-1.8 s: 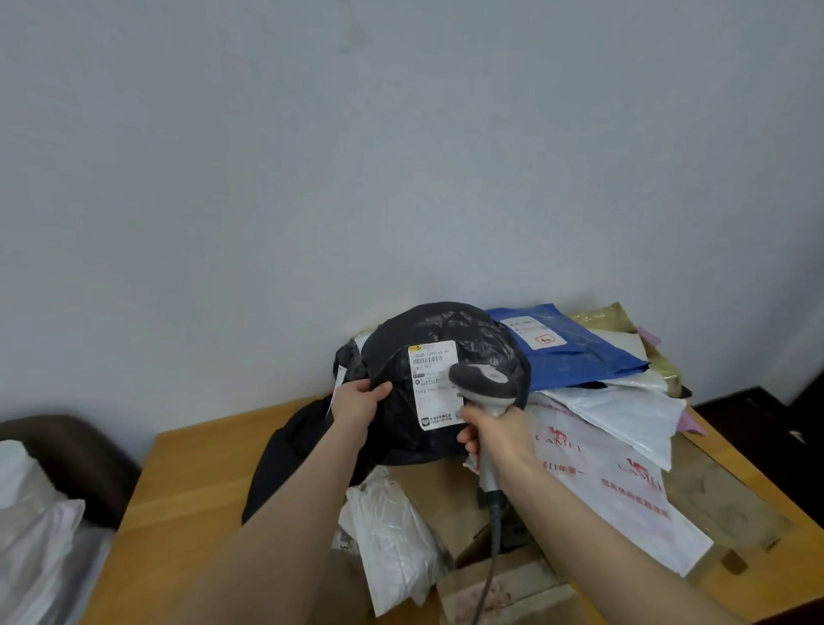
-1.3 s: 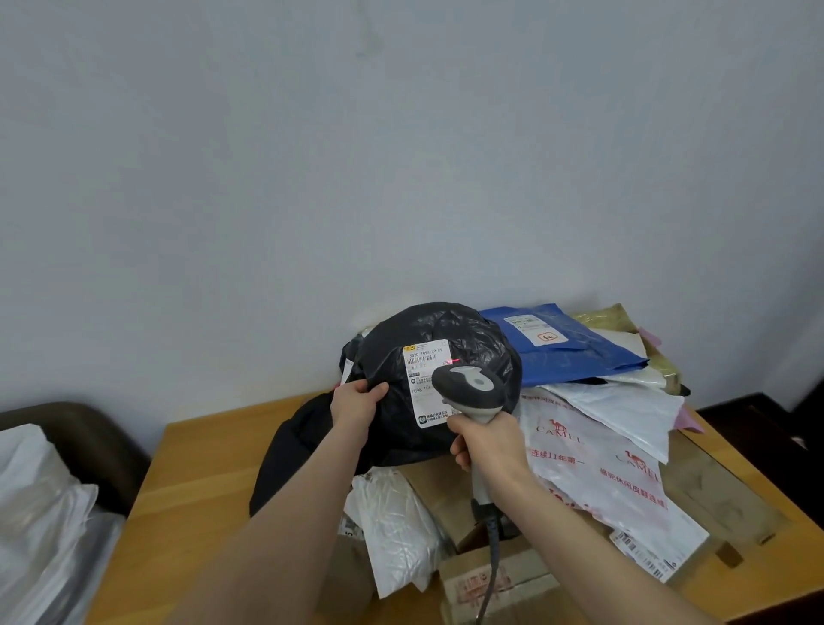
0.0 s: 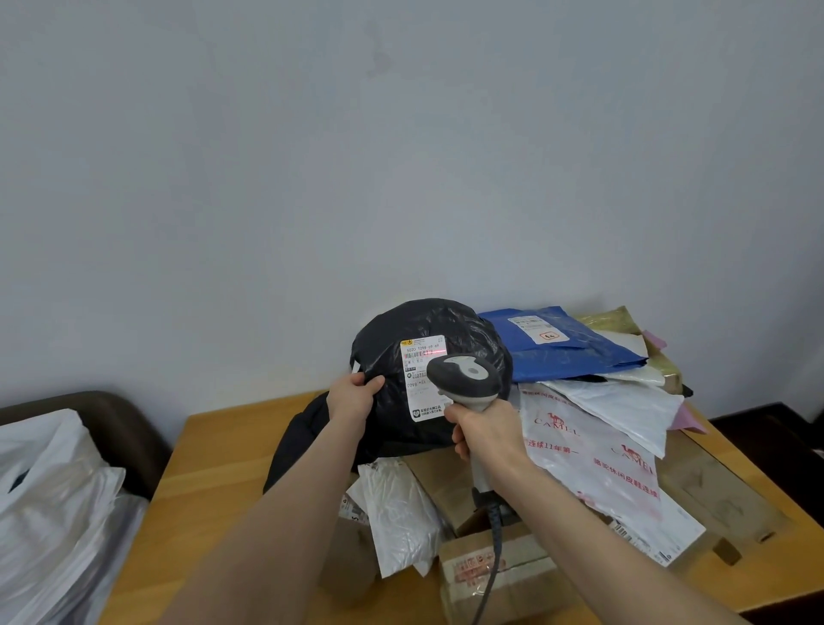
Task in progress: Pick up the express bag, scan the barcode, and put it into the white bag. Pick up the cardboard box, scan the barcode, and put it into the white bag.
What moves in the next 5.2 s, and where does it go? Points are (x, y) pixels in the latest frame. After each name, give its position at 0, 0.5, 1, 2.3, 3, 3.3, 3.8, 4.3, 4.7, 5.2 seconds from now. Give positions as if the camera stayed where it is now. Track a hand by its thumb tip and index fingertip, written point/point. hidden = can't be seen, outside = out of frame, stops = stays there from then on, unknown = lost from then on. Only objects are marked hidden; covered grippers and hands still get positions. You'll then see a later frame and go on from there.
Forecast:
gray handheld barcode scanner: (470, 403) (425, 411) (162, 414) outside (289, 482) (408, 464) (486, 391) (504, 375) (509, 382) (506, 388)
large round black express bag: (430, 376) (386, 387) (187, 409) outside stops
small cardboard box with yellow tape: hidden hidden (439, 384) (439, 384) (439, 384) (439, 384) (439, 384) (437, 373) (454, 396) (462, 400)
left hand: (379, 378)/(373, 377) (329, 399)/(328, 397) (65, 441)/(73, 439) outside (249, 434)/(261, 404) (349, 427)/(350, 397) (423, 385)/(400, 374) (436, 367)/(421, 365) (445, 399)/(447, 380) (448, 415)/(456, 404)
right hand: (447, 412)/(449, 427) (399, 422)/(400, 426) (135, 433)/(137, 437) outside (270, 479)/(268, 488) (386, 464)/(388, 469) (465, 393)/(466, 397) (484, 375)/(485, 379) (484, 366)/(490, 381) (468, 375)/(494, 393)

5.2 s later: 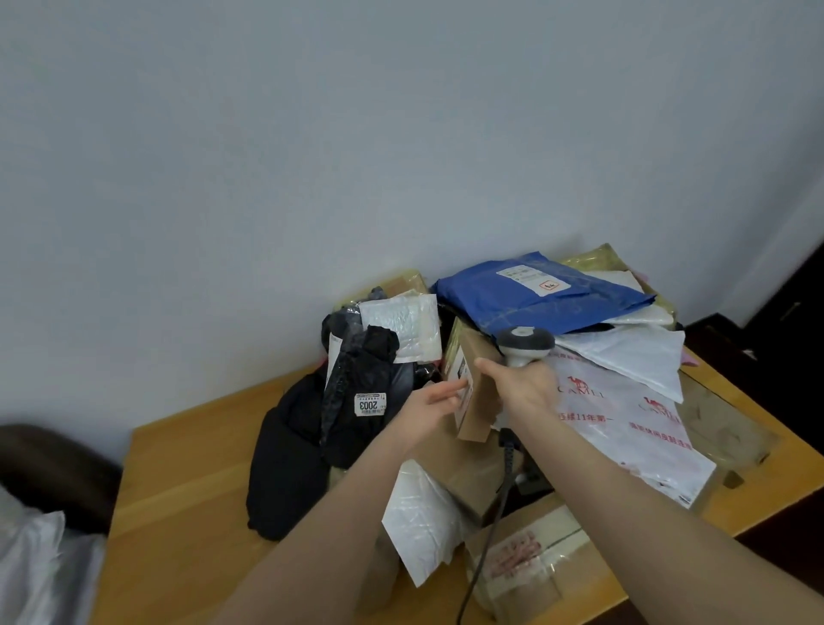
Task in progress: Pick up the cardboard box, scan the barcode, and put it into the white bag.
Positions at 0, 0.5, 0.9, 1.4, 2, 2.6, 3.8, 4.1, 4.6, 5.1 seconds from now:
gray handheld barcode scanner: (521, 362) (537, 363) (467, 419) (428, 477) (422, 488) (426, 511) outside outside outside outside
small cardboard box with yellow tape: (471, 380) (445, 349) (370, 349) (353, 350) (346, 351) (340, 359) outside outside outside outside
left hand: (457, 399)/(461, 383) (429, 380)/(434, 382) (355, 391)/(336, 374) (335, 397)/(312, 375) (326, 398)/(305, 375) (320, 412)/(296, 388) outside outside outside outside
right hand: (477, 352)/(507, 368) (501, 357)/(513, 365) (436, 419)/(442, 430) (399, 485)/(404, 503) (392, 501)/(397, 513) (395, 525)/(402, 537) outside outside outside outside

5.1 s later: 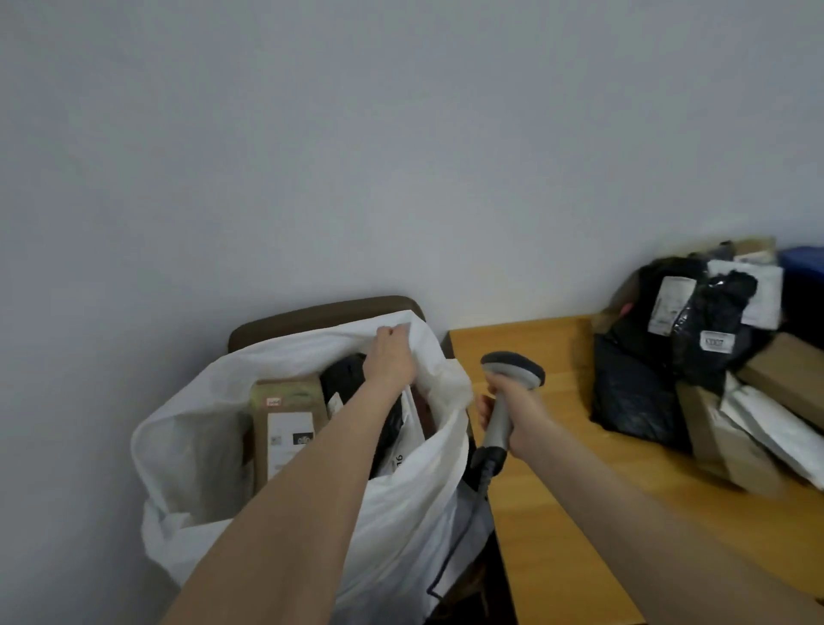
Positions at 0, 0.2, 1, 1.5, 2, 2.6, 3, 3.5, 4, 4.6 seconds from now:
gray handheld barcode scanner: (507, 389) (591, 413) outside outside outside outside (780, 340) (781, 354) (765, 377) (769, 384)
flat cardboard box with red-stamped label: (788, 376) (788, 376) (788, 376) (779, 394) (732, 357) (678, 345) (630, 337) (633, 328) (617, 370) (603, 379)
left hand: (404, 354)/(400, 324) (492, 358)/(493, 331) (814, 390)/(791, 356) (789, 371)/(754, 351) (706, 328)/(691, 323) (654, 310)/(639, 318) (606, 322)/(592, 317) (661, 332)/(639, 333) (635, 352)/(597, 344) (614, 358)/(579, 349)
right hand: (481, 378)/(483, 393) (560, 393)/(565, 411) outside outside outside (819, 326)/(802, 349) (744, 345)/(749, 346) (743, 346)/(748, 350) (735, 374)/(734, 388) (735, 385)/(746, 403)

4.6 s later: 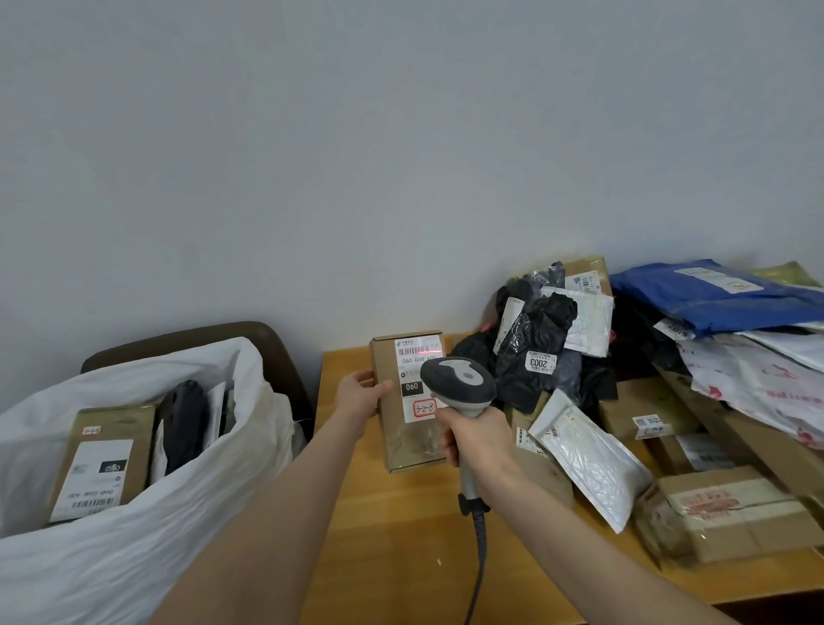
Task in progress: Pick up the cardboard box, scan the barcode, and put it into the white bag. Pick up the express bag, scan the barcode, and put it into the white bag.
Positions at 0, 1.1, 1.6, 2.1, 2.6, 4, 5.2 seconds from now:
gray handheld barcode scanner: (463, 410) (471, 414) (428, 393) (182, 380) (169, 396) (613, 439) (671, 358)
flat cardboard box with red-stamped label: (413, 401) (414, 406) (380, 395) (87, 401) (112, 451) (112, 463) (112, 463)
small white express bag: (592, 457) (592, 457) (592, 457) (592, 457) (592, 457) (592, 457) (614, 346)
left hand: (390, 382)/(372, 373) (388, 387)/(370, 379) (345, 378)/(329, 373) (43, 394)/(33, 391) (102, 427)/(95, 417) (501, 416)/(497, 384) (563, 374)/(583, 357)
right hand: (434, 412)/(437, 429) (442, 422)/(449, 437) (395, 402)/(399, 404) (145, 387)/(153, 393) (148, 404)/(144, 410) (579, 426)/(586, 440) (630, 363)/(642, 364)

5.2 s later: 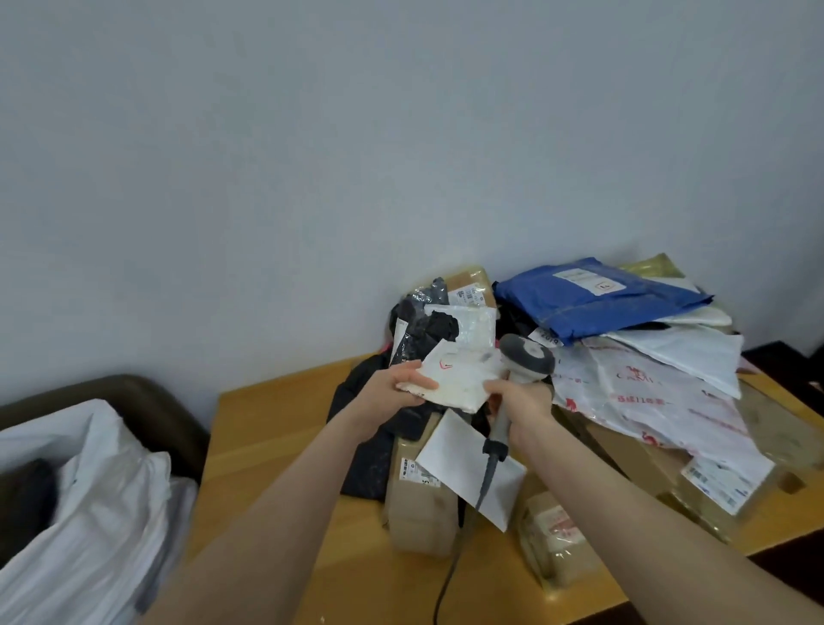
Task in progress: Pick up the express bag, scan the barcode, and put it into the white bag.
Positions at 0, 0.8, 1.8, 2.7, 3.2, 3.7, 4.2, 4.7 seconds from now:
gray handheld barcode scanner: (520, 376) (514, 376) (470, 427) (50, 457) outside (15, 480) (85, 468) (236, 502)
small white express bag: (456, 375) (425, 374) (404, 409) outside outside outside outside outside
left hand: (419, 405)/(435, 386) (404, 368)/(404, 365) (378, 400)/(375, 398) outside outside outside outside/(10, 459) (170, 454)/(186, 424)
right hand: (481, 387)/(497, 385) (484, 382)/(490, 380) (440, 441)/(443, 450) (17, 480)/(16, 484) outside outside (54, 467)/(59, 476) (211, 499)/(208, 511)

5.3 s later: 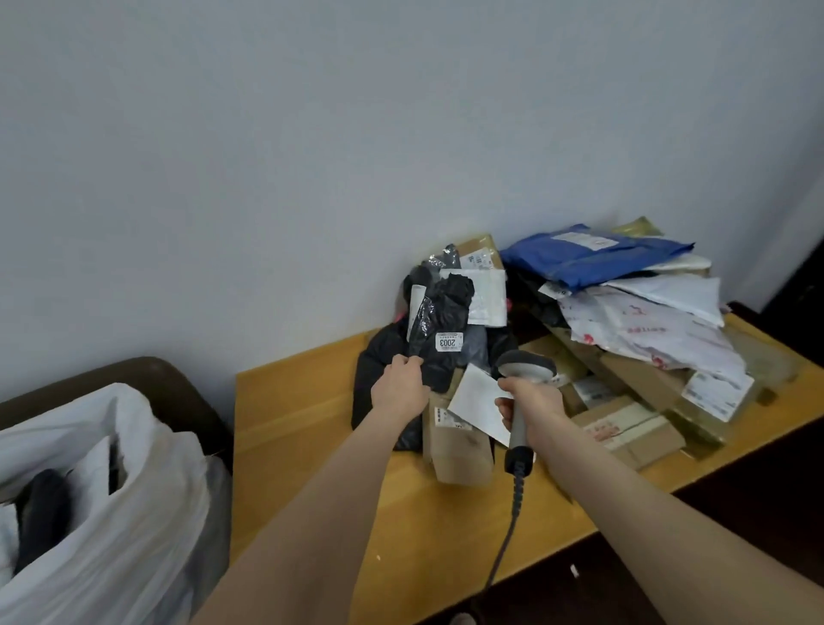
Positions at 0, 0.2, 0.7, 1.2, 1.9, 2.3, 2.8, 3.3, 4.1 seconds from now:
gray handheld barcode scanner: (524, 387) (522, 360) (500, 333) (503, 333) (481, 293) (462, 331) (442, 374) (437, 353) (450, 375)
small black express bag with 2003 sticker: (439, 323) (439, 323) (445, 327) (443, 331) (409, 326) (392, 357) (383, 373) (377, 361) (389, 366)
left hand: (426, 382)/(418, 356) (446, 364)/(415, 334) (425, 346)/(423, 347) (427, 355)/(422, 357) (347, 318)/(355, 316) (360, 340)/(332, 331) (380, 370)/(376, 373) (366, 355)/(358, 357) (373, 363)/(368, 363)
right hand: (496, 384)/(504, 391) (498, 356)/(502, 366) (481, 331)/(483, 338) (483, 331)/(485, 339) (458, 292)/(465, 296) (441, 335)/(445, 339) (422, 380)/(426, 381) (416, 359)/(421, 367) (428, 385)/(430, 392)

